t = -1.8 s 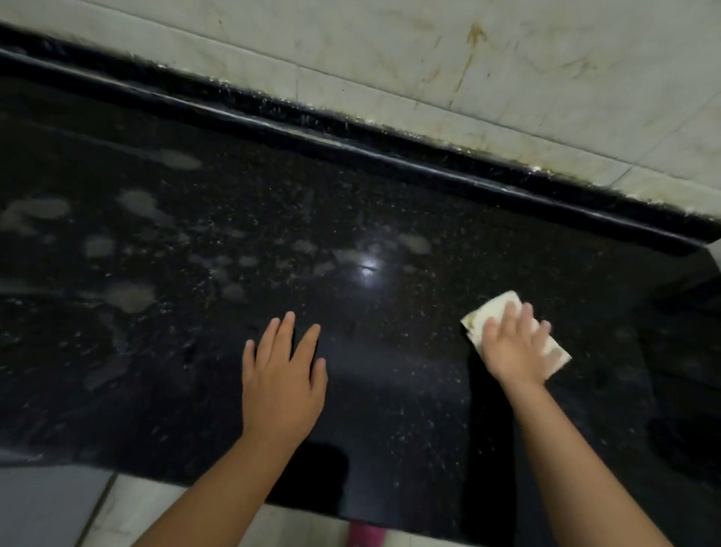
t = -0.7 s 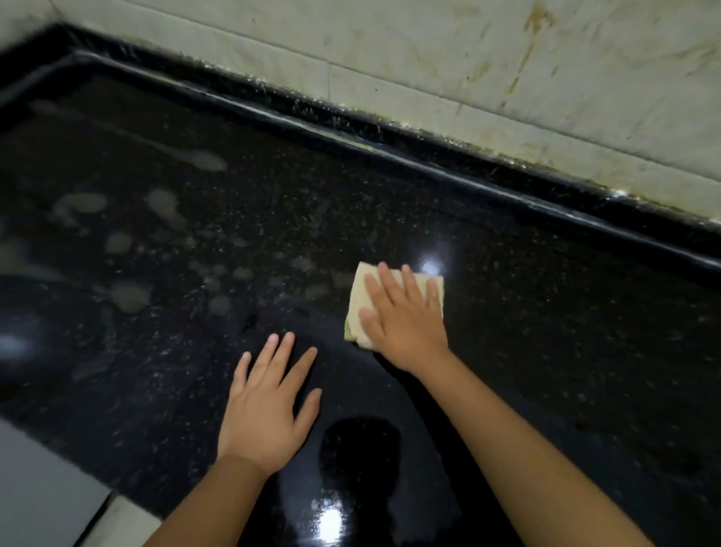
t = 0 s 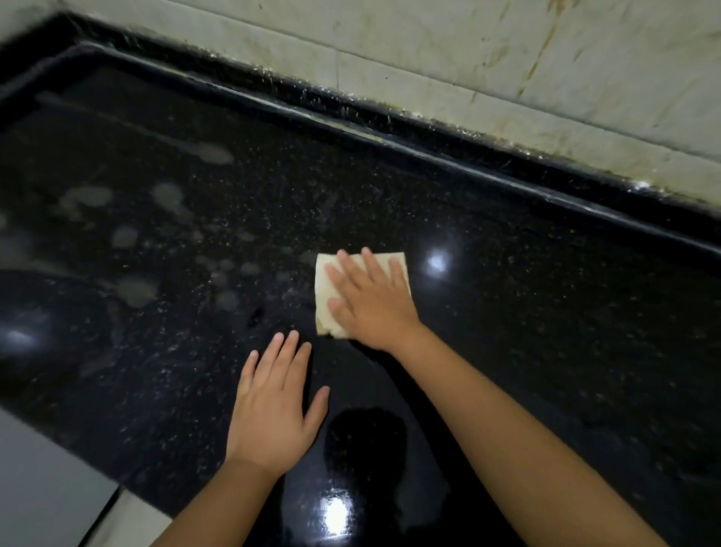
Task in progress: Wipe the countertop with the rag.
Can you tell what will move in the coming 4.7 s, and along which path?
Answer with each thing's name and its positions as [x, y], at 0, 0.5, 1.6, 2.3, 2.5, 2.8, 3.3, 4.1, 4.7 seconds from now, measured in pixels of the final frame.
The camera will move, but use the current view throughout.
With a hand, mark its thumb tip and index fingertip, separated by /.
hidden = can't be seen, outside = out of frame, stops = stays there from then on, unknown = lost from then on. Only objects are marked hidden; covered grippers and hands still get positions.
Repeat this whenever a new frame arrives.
folded pale yellow rag: [362, 295] [547, 291] [403, 268] [528, 220] [425, 197] [407, 288] [425, 210] [466, 353] [138, 412]
left hand: [325, 368]/[300, 354] [321, 384]/[297, 358] [323, 386]/[312, 354] [325, 380]/[316, 353] [329, 370]/[317, 353] [325, 379]/[316, 352] [358, 399]/[349, 367] [325, 376]/[324, 332] [25, 420]/[45, 389]
right hand: [331, 292]/[327, 257] [514, 278]/[532, 253] [372, 262]/[382, 228] [501, 201]/[515, 192] [395, 191]/[401, 172] [375, 296]/[365, 268] [392, 209]/[395, 188] [427, 344]/[430, 309] [77, 426]/[117, 396]

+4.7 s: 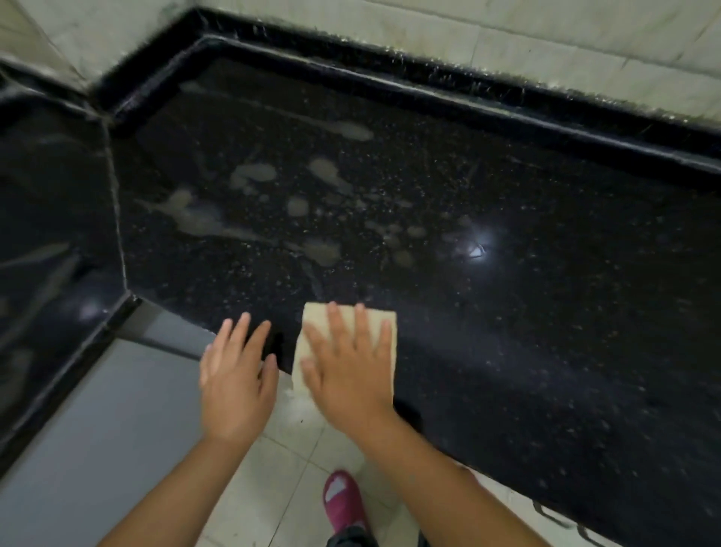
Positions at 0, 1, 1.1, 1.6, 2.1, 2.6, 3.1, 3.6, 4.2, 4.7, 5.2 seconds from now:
folded pale yellow rag: [345, 352] [365, 349] [426, 348] [309, 278] [438, 315] [397, 388] [399, 256] [551, 315] [382, 230] [467, 174] [450, 253]
left hand: [272, 353]/[263, 333] [245, 308]/[245, 292] [243, 308]/[244, 292] [244, 309]/[246, 293] [246, 310]/[248, 295] [246, 310]/[248, 297] [249, 315]/[251, 306] [330, 291]/[319, 282] [345, 287]/[331, 291] [345, 302]/[330, 285] [343, 291]/[331, 290]
right hand: [311, 359]/[316, 342] [328, 346]/[336, 338] [387, 343]/[402, 314] [274, 280]/[276, 251] [397, 307]/[418, 275] [365, 382]/[362, 359] [367, 252]/[372, 226] [513, 308]/[517, 274] [350, 231]/[342, 208] [436, 171]/[439, 151] [425, 257]/[415, 256]

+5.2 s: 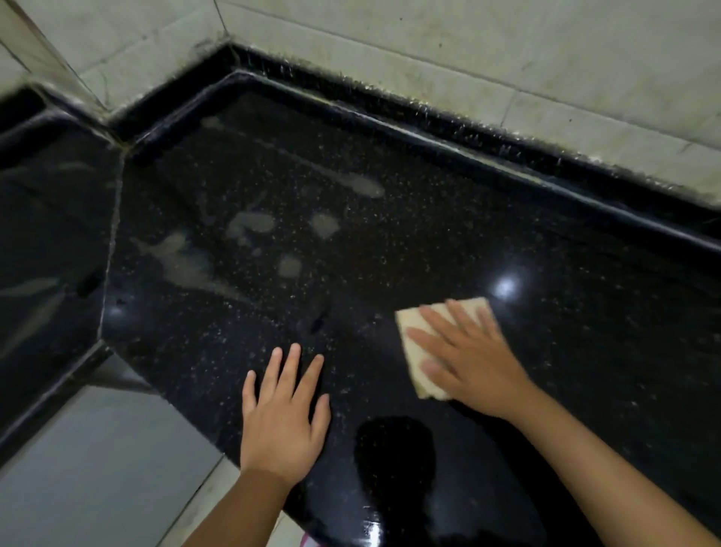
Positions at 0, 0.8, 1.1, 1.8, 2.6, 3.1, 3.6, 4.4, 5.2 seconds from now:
folded pale yellow rag: [448, 347] [534, 339] [600, 263] [595, 283] [440, 258] [552, 275] [510, 352] [306, 427] [257, 426]
left hand: [318, 379]/[311, 366] [378, 298]/[371, 280] [388, 303]/[378, 284] [395, 298]/[382, 278] [396, 300]/[383, 276] [395, 292]/[388, 262] [369, 320]/[370, 283] [173, 359]/[179, 342] [145, 358]/[154, 308]
right hand: [415, 354]/[411, 337] [499, 333]/[483, 301] [567, 253]/[564, 228] [560, 272]/[558, 248] [416, 259]/[404, 235] [516, 266]/[517, 240] [473, 352]/[483, 307] [268, 417]/[297, 386] [225, 426]/[235, 394]

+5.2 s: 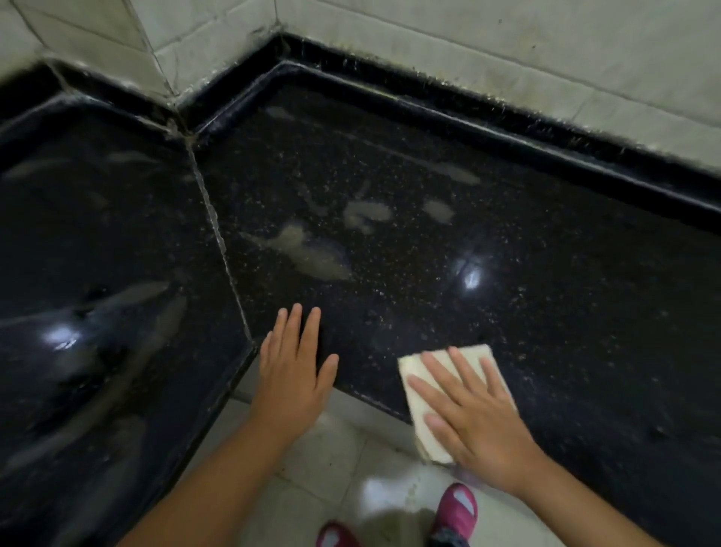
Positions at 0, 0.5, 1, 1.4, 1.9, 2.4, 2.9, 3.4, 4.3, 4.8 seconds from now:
folded pale yellow rag: [454, 403] [394, 281] [466, 339] [316, 274] [455, 284] [385, 376] [337, 276] [442, 298] [310, 284] [496, 333]
left hand: [337, 350]/[312, 301] [266, 357]/[247, 336] [260, 339]/[247, 337] [252, 354]/[244, 330] [252, 364]/[245, 323] [266, 349]/[248, 336] [272, 335]/[255, 316] [271, 332]/[252, 313] [251, 328]/[247, 337] [260, 340]/[243, 325]
right hand: [425, 407]/[405, 380] [365, 270]/[374, 241] [429, 335]/[434, 299] [281, 274]/[276, 245] [425, 279]/[429, 247] [354, 379]/[343, 365] [303, 277]/[298, 248] [407, 290]/[409, 260] [272, 288]/[263, 261] [460, 328]/[455, 295]

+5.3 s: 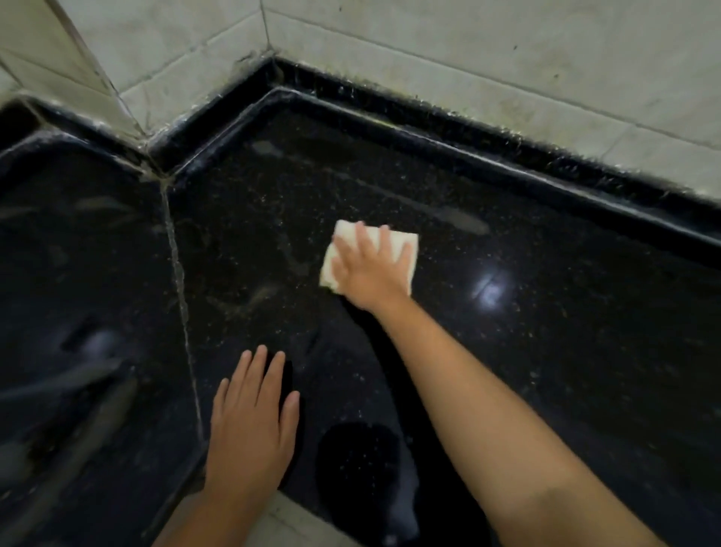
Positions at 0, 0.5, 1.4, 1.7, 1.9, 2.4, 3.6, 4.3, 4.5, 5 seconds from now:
folded pale yellow rag: [370, 261] [504, 287] [555, 243] [417, 220] [481, 289] [500, 194] [416, 225] [451, 278] [499, 371] [455, 281]
left hand: [292, 385]/[273, 368] [305, 355]/[292, 357] [389, 287]/[376, 260] [375, 280]/[356, 270] [373, 284]/[353, 277] [378, 276]/[356, 263] [371, 285]/[352, 276] [375, 272]/[362, 242] [378, 266]/[364, 235] [262, 390]/[267, 373]
right hand: [335, 259]/[334, 231] [470, 280]/[467, 252] [524, 234]/[530, 213] [391, 217]/[385, 195] [460, 286]/[447, 280] [473, 184]/[485, 167] [390, 228]/[376, 210] [423, 273]/[410, 250] [480, 378]/[460, 360] [421, 276]/[428, 247]

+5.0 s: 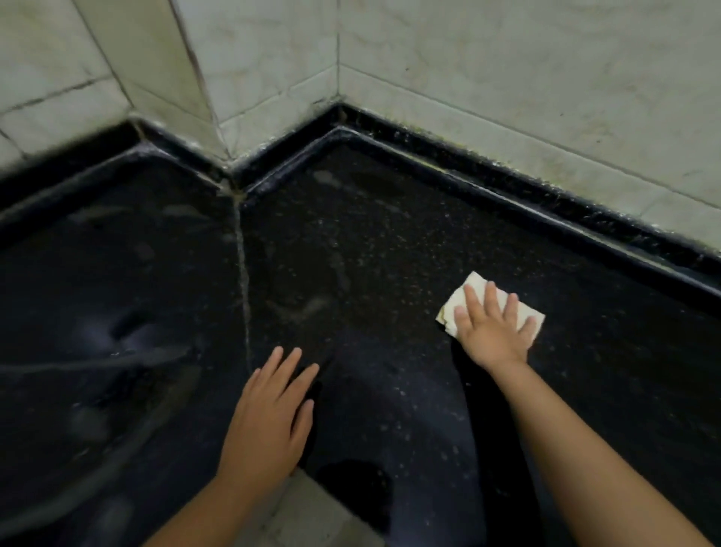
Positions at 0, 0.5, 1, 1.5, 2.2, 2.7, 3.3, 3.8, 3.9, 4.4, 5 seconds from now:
folded pale yellow rag: [491, 315] [433, 465] [346, 318] [440, 395] [345, 403] [328, 355] [501, 409] [420, 250] [387, 233] [466, 256] [363, 294]
left hand: [314, 390]/[313, 377] [262, 410]/[274, 402] [259, 411]/[269, 405] [258, 424]/[264, 408] [260, 428]/[261, 406] [244, 402]/[243, 371] [268, 335]/[274, 296] [277, 322]/[276, 318] [278, 323]/[277, 317] [277, 319]/[276, 311] [282, 302]/[277, 306]
right hand: [459, 306]/[467, 281] [404, 470]/[388, 425] [314, 318]/[322, 289] [401, 386]/[408, 350] [315, 420]/[312, 393] [292, 350]/[294, 318] [470, 394]/[482, 361] [396, 242]/[403, 225] [359, 230]/[366, 213] [438, 252]/[444, 233] [342, 300]/[336, 298]

